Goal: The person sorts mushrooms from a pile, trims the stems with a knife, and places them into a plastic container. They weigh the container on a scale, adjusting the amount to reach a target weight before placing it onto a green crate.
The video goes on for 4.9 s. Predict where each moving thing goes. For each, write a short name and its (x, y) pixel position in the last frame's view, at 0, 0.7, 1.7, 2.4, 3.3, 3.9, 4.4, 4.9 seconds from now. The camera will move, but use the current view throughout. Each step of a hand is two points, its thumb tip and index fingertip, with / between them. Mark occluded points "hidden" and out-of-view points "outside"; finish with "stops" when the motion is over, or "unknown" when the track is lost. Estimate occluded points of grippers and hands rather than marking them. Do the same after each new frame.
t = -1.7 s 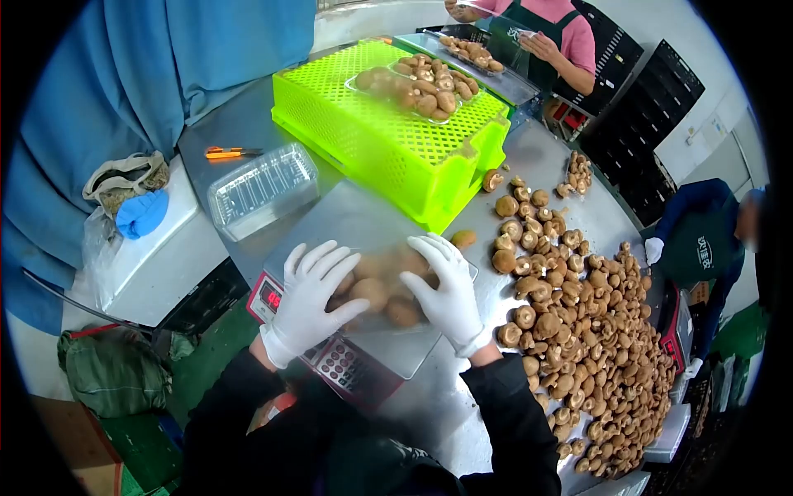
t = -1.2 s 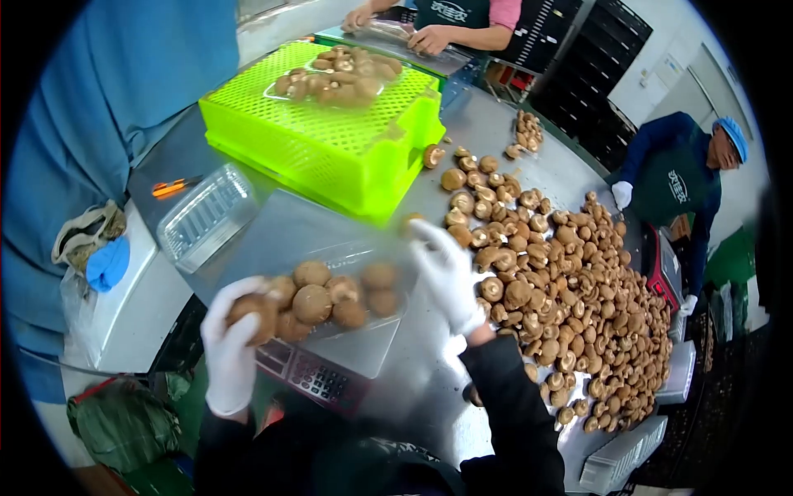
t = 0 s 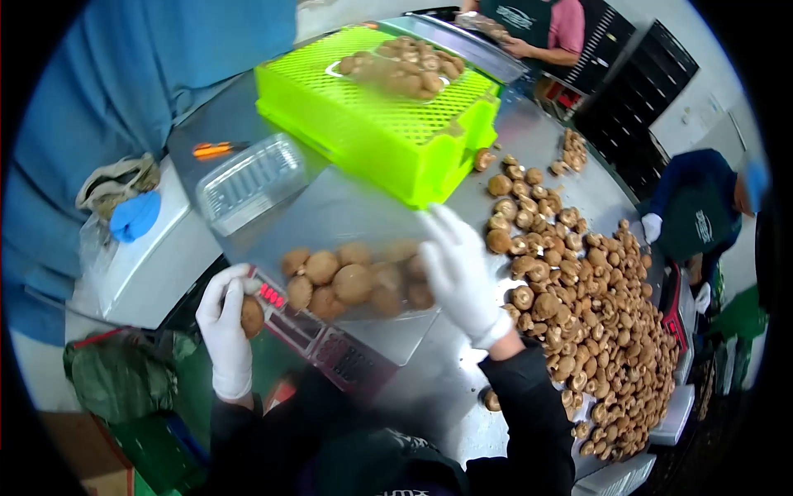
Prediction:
clear plastic tray of mushrooms: (356, 280) (356, 280) (385, 163) (489, 136) (419, 87) stops
clear plastic tray: (252, 182) (252, 182) (252, 182) (252, 182) (254, 182) (255, 176) (378, 263) (381, 268)
brown mushroom: (250, 315) (212, 345) (290, 198) hidden hidden hidden (389, 326) (523, 412)
left hand: (237, 283)/(244, 270) (204, 311)/(207, 300) (308, 166)/(307, 170) (430, 110)/(420, 122) (264, 194)/(262, 191) (255, 175)/(253, 175) (396, 318)/(417, 299) (512, 456)/(536, 432)
right hand: (424, 249)/(423, 215) (503, 319)/(496, 306) (464, 195)/(464, 190) (538, 175)/(540, 173) (468, 170)/(474, 157) (491, 365)/(485, 351) (466, 412)/(459, 394) outside/(529, 494)

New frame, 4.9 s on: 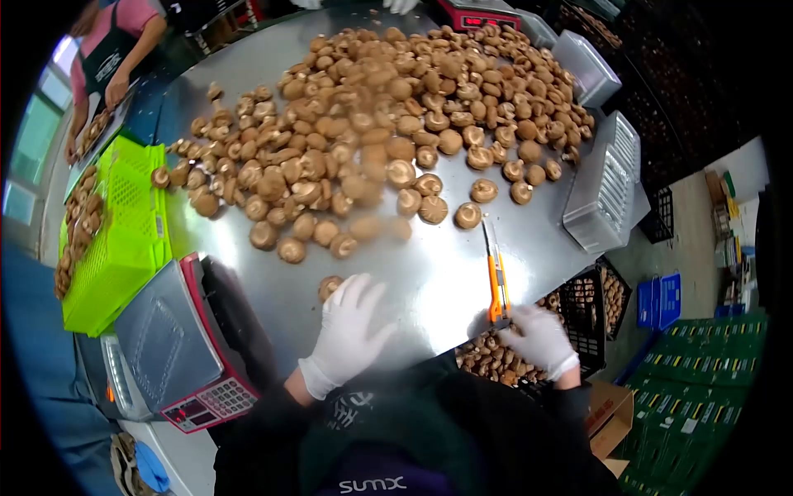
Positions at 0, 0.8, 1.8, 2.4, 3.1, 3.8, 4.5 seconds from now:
orange utility knife: (497, 281) (530, 263) stops
left hand: (391, 327)/(380, 283) (359, 257)/(340, 221) (337, 244)/(334, 220) (318, 224)/(306, 193) (318, 345)/(312, 326) (311, 292)/(296, 273) (301, 292)/(293, 274)
right hand: (503, 329)/(505, 307) (486, 228)/(496, 209) (376, 253)/(381, 209) (328, 227)/(323, 198) (378, 310)/(367, 294) (324, 237)/(327, 223) (373, 234)/(378, 214)

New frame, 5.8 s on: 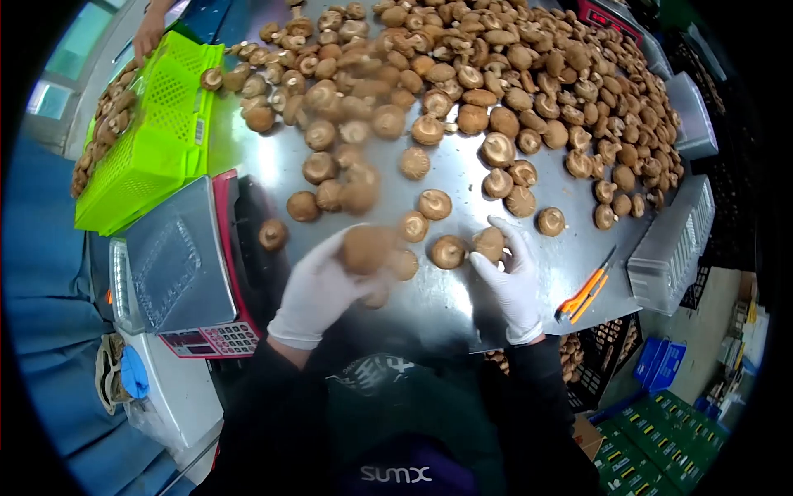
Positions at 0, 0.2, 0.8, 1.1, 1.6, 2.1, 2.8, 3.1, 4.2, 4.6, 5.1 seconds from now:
brown mushroom: (489, 244) (481, 253) (483, 255) (492, 264) (468, 264) (435, 297) hidden hidden hidden hidden hidden
brown mushroom: (369, 249) (338, 283) (353, 257) (360, 243) (315, 275) hidden hidden hidden (156, 298) stops
brown mushroom: (434, 205) (434, 205) (431, 197) (375, 205) hidden hidden hidden hidden hidden hidden hidden
brown mushroom: (447, 252) (447, 252) (447, 252) (447, 252) (448, 247) (413, 261) (166, 251) (180, 254) stops
brown mushroom: (401, 264) (401, 264) (401, 264) (401, 264) (420, 242) (369, 255) (150, 274) (162, 270) stops
brown mushroom: hidden hidden hidden hidden hidden hidden hidden hidden (379, 298) (344, 303) (340, 277)
left hand: (337, 235)/(369, 233) (338, 236)/(347, 266) (439, 206)/(445, 180) (381, 192)/(395, 184) (421, 253)/(429, 224) (355, 276)/(363, 232) (156, 287)/(135, 270) (167, 293)/(140, 261) (371, 319)/(377, 279) (325, 286)/(347, 285) (357, 276)/(353, 241)
right hand: (470, 259)/(487, 222) (461, 265)/(484, 226) (471, 270)/(494, 226) (485, 278)/(488, 249) (445, 261)/(452, 236) (436, 258)/(399, 241) (157, 260)/(160, 236) (169, 253)/(170, 231) (414, 287)/(419, 250) (409, 293)/(420, 256) (448, 266)/(414, 263)

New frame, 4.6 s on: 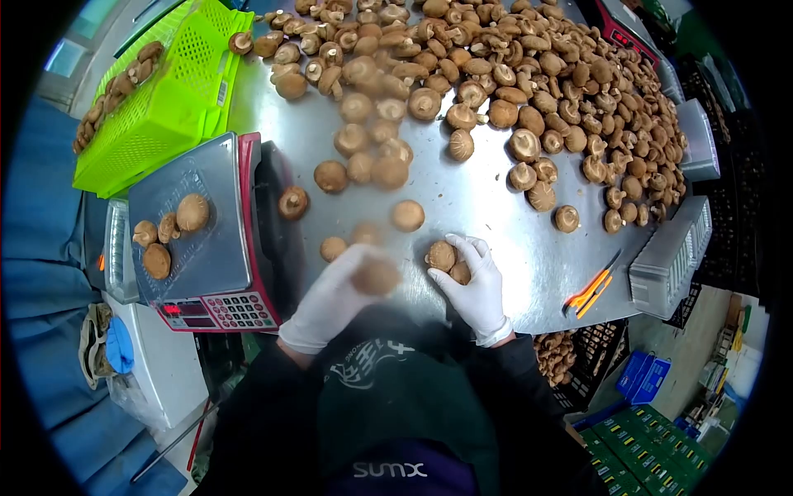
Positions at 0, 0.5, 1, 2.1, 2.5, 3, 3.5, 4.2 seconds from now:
clear plastic tray: (175, 233) (175, 233) (175, 233) (175, 233) (175, 233) (175, 233) (175, 233) (149, 240)
pair of brown mushrooms: (447, 262) (460, 265) (464, 253) (569, 269) (418, 252) (206, 211) (181, 206) hidden
brown mushroom: (375, 275) (372, 248) (369, 222) (417, 248) (322, 254) (163, 276) (137, 270) (118, 287)
left hand: (357, 255)/(379, 256) (382, 252)/(381, 216) (386, 228)/(386, 203) (430, 290)/(430, 252) (326, 258)/(338, 248) (172, 288)/(165, 252) (144, 285)/(110, 252) (90, 264)/(105, 240)
right hand: (435, 272)/(450, 235) (479, 247)/(443, 242) (461, 249)/(453, 229) (593, 257)/(569, 234) (426, 230)/(398, 219) (201, 235)/(195, 197) (170, 198)/(165, 172) (162, 265)/(141, 232)

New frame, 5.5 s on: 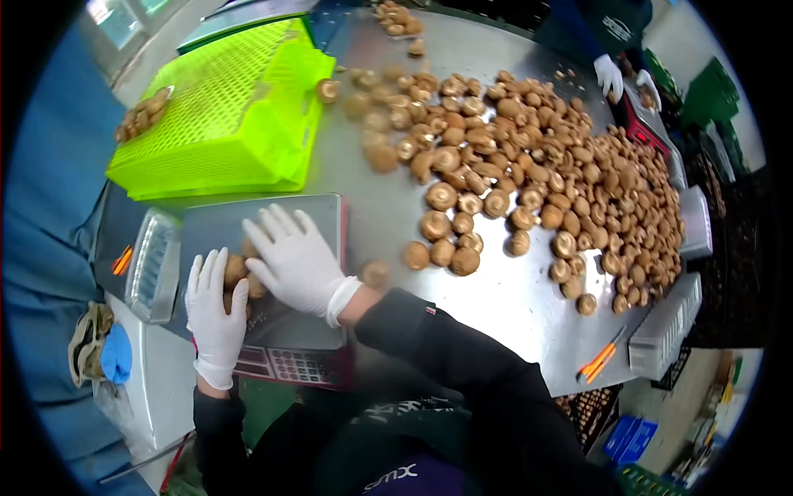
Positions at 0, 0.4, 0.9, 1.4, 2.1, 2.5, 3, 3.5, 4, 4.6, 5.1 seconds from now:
brown mushroom: (465, 260) (465, 259) (483, 271) (501, 277) (520, 351) hidden hidden hidden hidden hidden hidden
brown mushroom: (416, 255) (416, 255) (450, 277) (483, 298) (503, 309) (464, 310) (452, 311) (438, 313) (216, 353) (224, 338) hidden
brown mushroom: hidden hidden hidden hidden hidden hidden (529, 260) (508, 273) (275, 299) (248, 322) hidden
brown mushroom: hidden hidden (474, 243) (474, 243) (474, 243) (474, 243) (467, 226) (468, 277) (223, 320) (222, 311) hidden
left hand: (238, 282)/(223, 254) (283, 295)/(265, 251) (455, 269)/(457, 236) (482, 317)/(493, 274) (496, 327)/(507, 291) (463, 291)/(475, 296) (474, 259)/(484, 241) (454, 272)/(465, 255) (220, 335)/(199, 319) (214, 346)/(203, 331) (227, 279)/(216, 243)
right hand: (253, 264)/(253, 221) (455, 253)/(471, 228) (485, 286)/(506, 259) (530, 288)/(505, 272) (532, 351)/(514, 339) (544, 279)/(548, 268) (549, 259)/(526, 247) (530, 269)/(496, 254) (287, 320)/(266, 274) (261, 330)/(239, 315) (255, 314)/(248, 297)

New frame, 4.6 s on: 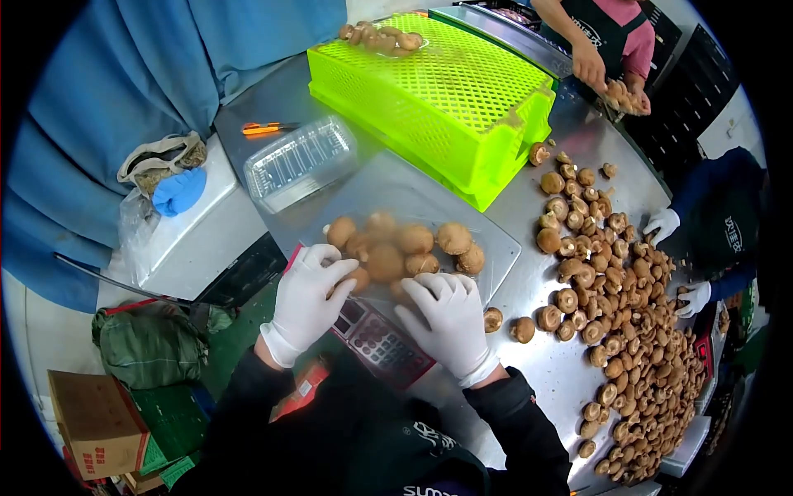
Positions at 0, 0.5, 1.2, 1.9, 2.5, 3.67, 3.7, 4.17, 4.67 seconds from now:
clear plastic tray: (403, 258) (403, 258) (403, 258) (403, 258) (407, 262) (469, 69) stops
left hand: (346, 282)/(352, 263) (414, 243)/(432, 209) (423, 228)/(437, 196) (220, 197)/(233, 182) (324, 278)/(325, 257) (390, 73)/(391, 69) (386, 73)/(387, 69) (242, 216)/(233, 206) (298, 281)/(306, 272)
right hand: (409, 303)/(406, 280) (416, 288)/(423, 271) (439, 308)/(443, 286) (523, 291)/(519, 279) (489, 292)/(492, 278) (521, 123)/(522, 116) (519, 126)/(522, 118) (498, 395)/(502, 378) (480, 439)/(485, 425)

